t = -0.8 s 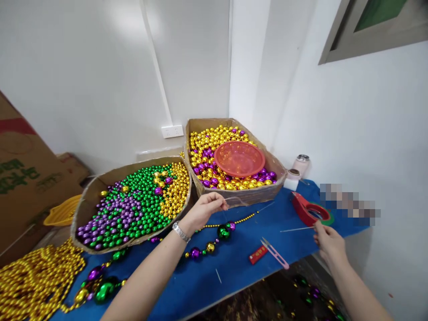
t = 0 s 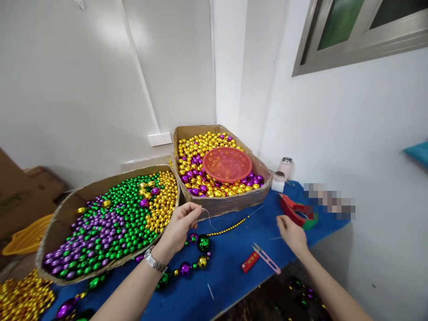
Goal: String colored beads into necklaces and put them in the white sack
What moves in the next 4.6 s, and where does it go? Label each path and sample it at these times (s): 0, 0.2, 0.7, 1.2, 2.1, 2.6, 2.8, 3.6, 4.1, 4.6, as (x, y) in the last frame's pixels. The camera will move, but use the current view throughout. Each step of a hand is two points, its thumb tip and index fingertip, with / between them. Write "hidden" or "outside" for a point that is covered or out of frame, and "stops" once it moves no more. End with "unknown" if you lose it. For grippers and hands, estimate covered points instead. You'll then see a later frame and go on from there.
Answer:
green, purple and gold bead necklace: (167, 270) (170, 268) (148, 280) (132, 299) outside outside outside outside outside (116, 318)
length of white thread: hidden hidden hidden (228, 258) (211, 257) (194, 255) (206, 256) (243, 258) stops
left hand: (203, 207)/(202, 213) (203, 209)/(201, 215) (198, 210)/(198, 216) (220, 243)/(218, 248) (209, 208)/(207, 215) (217, 252)/(215, 256) (237, 277)/(235, 275) (208, 262)/(207, 266) (203, 270)/(211, 266) (202, 262)/(205, 261)
right hand: (277, 218)/(277, 217) (253, 214)/(254, 209) (247, 223)/(240, 220) (216, 233)/(208, 232) (204, 154)/(213, 167) (188, 135)/(192, 142) (106, 238)/(113, 246) (216, 267)/(220, 278) (212, 255)/(206, 257) (211, 267)/(210, 271)

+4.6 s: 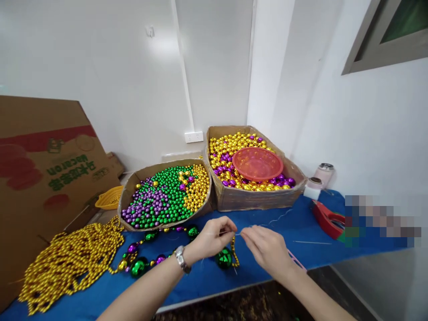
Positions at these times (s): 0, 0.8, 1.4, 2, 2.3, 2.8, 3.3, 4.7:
green, purple and gold bead necklace: (177, 250) (179, 251) (180, 251) (179, 252) (178, 250) (179, 243) (174, 237) (186, 262)
left hand: (235, 232)/(237, 232) (234, 238)/(242, 237) (212, 229)/(214, 236) (219, 233)/(217, 243) (212, 234)/(210, 243) (215, 195)/(214, 204) (196, 138)/(194, 149) (209, 202)/(210, 209)
right hand: (242, 237)/(240, 242) (233, 242)/(231, 254) (233, 243)/(237, 257) (247, 217)/(247, 227) (246, 218)/(250, 229) (229, 210)/(228, 211) (213, 159)/(223, 164) (216, 209)/(224, 212)

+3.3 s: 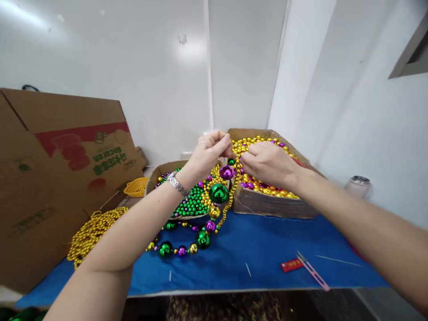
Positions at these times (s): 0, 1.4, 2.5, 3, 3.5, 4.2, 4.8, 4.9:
green, purple and gold bead necklace: (204, 223) (210, 248) (212, 244) (209, 244) (213, 242) (207, 245) (204, 243) (204, 242)
left hand: (231, 136)/(229, 146) (235, 197)/(235, 204) (236, 198)/(233, 208) (238, 213)/(230, 220) (233, 204)/(230, 213) (226, 230)/(227, 237) (220, 226)/(220, 229) (220, 227)/(220, 228)
right hand: (242, 158)/(250, 164) (239, 205)/(246, 210) (243, 222)/(241, 206) (238, 222)/(231, 217) (254, 231)/(249, 225) (239, 223)/(235, 226) (228, 223)/(226, 226) (226, 223)/(224, 228)

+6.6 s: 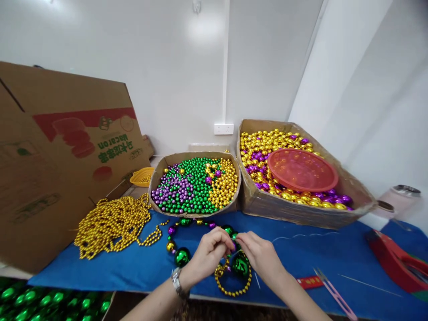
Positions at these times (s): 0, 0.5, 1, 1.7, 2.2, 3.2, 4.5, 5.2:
left hand: (227, 242)/(233, 250) (234, 243)/(234, 250) (214, 223)/(215, 233) (227, 230)/(232, 235) (231, 229)/(233, 235) (234, 236)/(232, 245) (223, 238)/(218, 248) (252, 240)/(257, 238)
right hand: (240, 238)/(237, 242) (241, 237)/(240, 247) (265, 230)/(262, 242) (253, 239)/(249, 241) (240, 232)/(235, 231) (228, 241)/(225, 246) (261, 243)/(266, 256) (254, 235)/(256, 248)

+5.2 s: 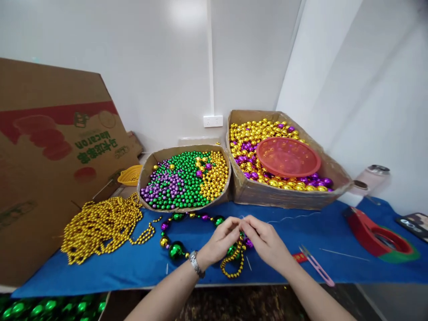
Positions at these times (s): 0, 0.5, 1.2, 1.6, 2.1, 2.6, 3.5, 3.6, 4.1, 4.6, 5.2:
green, purple and gold bead necklace: (206, 241) (213, 238) (215, 240) (217, 241) (215, 240) (213, 239) (214, 240) (213, 240) (212, 240) (213, 240) (213, 243)
pink thread snips: (317, 266) (312, 260) (307, 254) (273, 249) (271, 249) (313, 250) (325, 260) stops
red lighter: (300, 258) (300, 258) (300, 258) (300, 258) (300, 258) (300, 258) (268, 237) stops
left hand: (240, 228)/(246, 226) (262, 244)/(273, 243) (261, 246)/(266, 231) (260, 252)/(269, 234) (259, 251)/(267, 232) (253, 246)/(259, 224) (258, 248)/(259, 219) stops
right hand: (242, 223)/(244, 235) (289, 210)/(282, 217) (306, 248)/(295, 243) (271, 248)/(264, 253) (275, 247)/(266, 246) (306, 253)/(297, 243) (264, 233)/(269, 242) (261, 231)/(269, 242) (260, 230)/(265, 239) (259, 233)/(264, 237) (265, 238)/(268, 237)

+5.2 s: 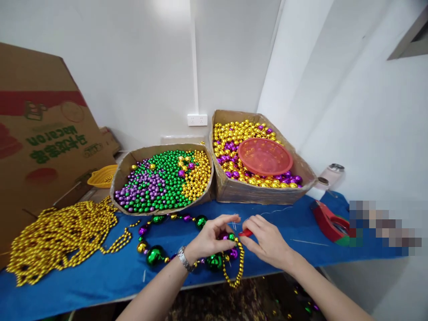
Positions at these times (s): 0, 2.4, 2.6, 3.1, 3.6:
red lighter: (246, 234) (263, 242) stops
length of white thread: (269, 212) (269, 212) (269, 212) (311, 246) (381, 290)
left hand: (237, 245)/(239, 216) (290, 284)/(290, 273) outside outside outside

